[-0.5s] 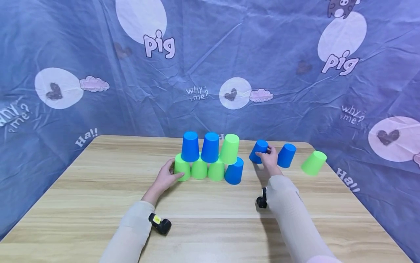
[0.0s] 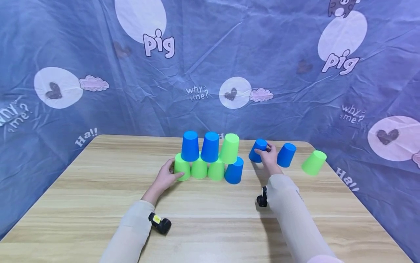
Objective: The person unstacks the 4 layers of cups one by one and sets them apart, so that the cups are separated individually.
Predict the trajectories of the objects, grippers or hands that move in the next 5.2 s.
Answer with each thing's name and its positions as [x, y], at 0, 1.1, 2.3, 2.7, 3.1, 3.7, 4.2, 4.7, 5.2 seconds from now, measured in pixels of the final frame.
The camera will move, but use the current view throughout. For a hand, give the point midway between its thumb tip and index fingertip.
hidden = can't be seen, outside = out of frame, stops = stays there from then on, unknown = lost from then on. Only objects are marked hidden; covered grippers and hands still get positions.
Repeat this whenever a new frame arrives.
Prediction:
green plastic cup: [229, 148] [229, 148] [229, 148] [230, 148] [230, 149] [235, 145] [250, 146] [265, 151] [280, 161]
right hand: [268, 146] [274, 131] [240, 144] [236, 146] [236, 146] [243, 142] [259, 143] [272, 150] [288, 159]

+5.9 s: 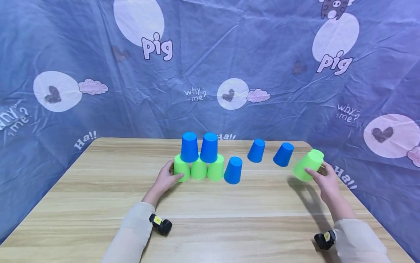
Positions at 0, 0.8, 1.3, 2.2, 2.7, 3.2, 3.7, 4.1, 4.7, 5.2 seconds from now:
green plastic cup: [307, 167] [335, 176] [340, 179] stops
right hand: [318, 166] [347, 174] [351, 176] [350, 177] [353, 176] [359, 173] [358, 162] [353, 146] [325, 125] [298, 116]

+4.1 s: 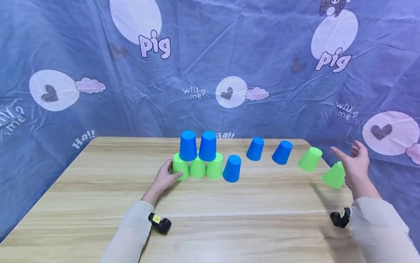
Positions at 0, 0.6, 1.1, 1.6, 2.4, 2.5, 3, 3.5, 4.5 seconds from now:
right hand: [352, 144] [324, 123] [297, 114] [274, 112] [240, 127] [234, 130] [220, 139] [215, 142] [216, 140]

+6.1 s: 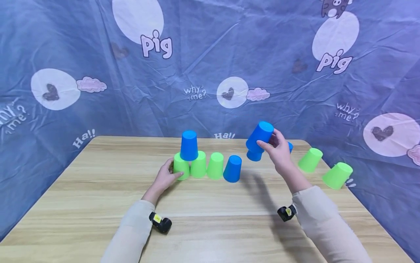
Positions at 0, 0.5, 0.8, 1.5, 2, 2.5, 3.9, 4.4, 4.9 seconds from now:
blue plastic cup: [259, 137] [275, 147] [281, 154] [298, 167] [306, 171] [312, 175] stops
right hand: [269, 134] [285, 143] [291, 151] [310, 165] [319, 168] [324, 172] [327, 167] [333, 158] [327, 143]

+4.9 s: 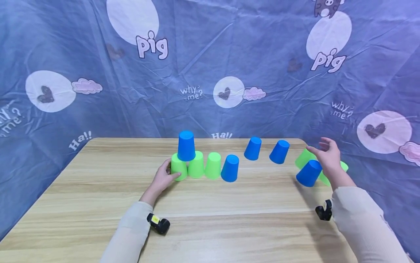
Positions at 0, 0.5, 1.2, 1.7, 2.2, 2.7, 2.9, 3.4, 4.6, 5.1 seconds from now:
right hand: [322, 141] [304, 128] [272, 125] [253, 131] [234, 136] [214, 139] [208, 140] [199, 143] [190, 141] [194, 140]

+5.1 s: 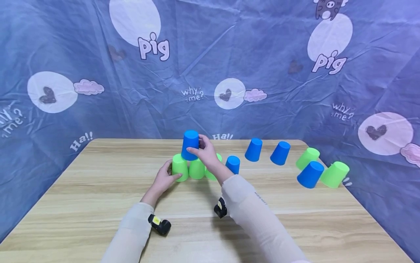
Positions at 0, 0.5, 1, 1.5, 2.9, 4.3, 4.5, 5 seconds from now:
blue plastic cup: [190, 145] [202, 139] [224, 135] [247, 138] [273, 162] [277, 167] stops
right hand: [195, 141] [208, 136] [231, 131] [255, 134] [284, 160] [288, 166] [288, 166] [289, 160]

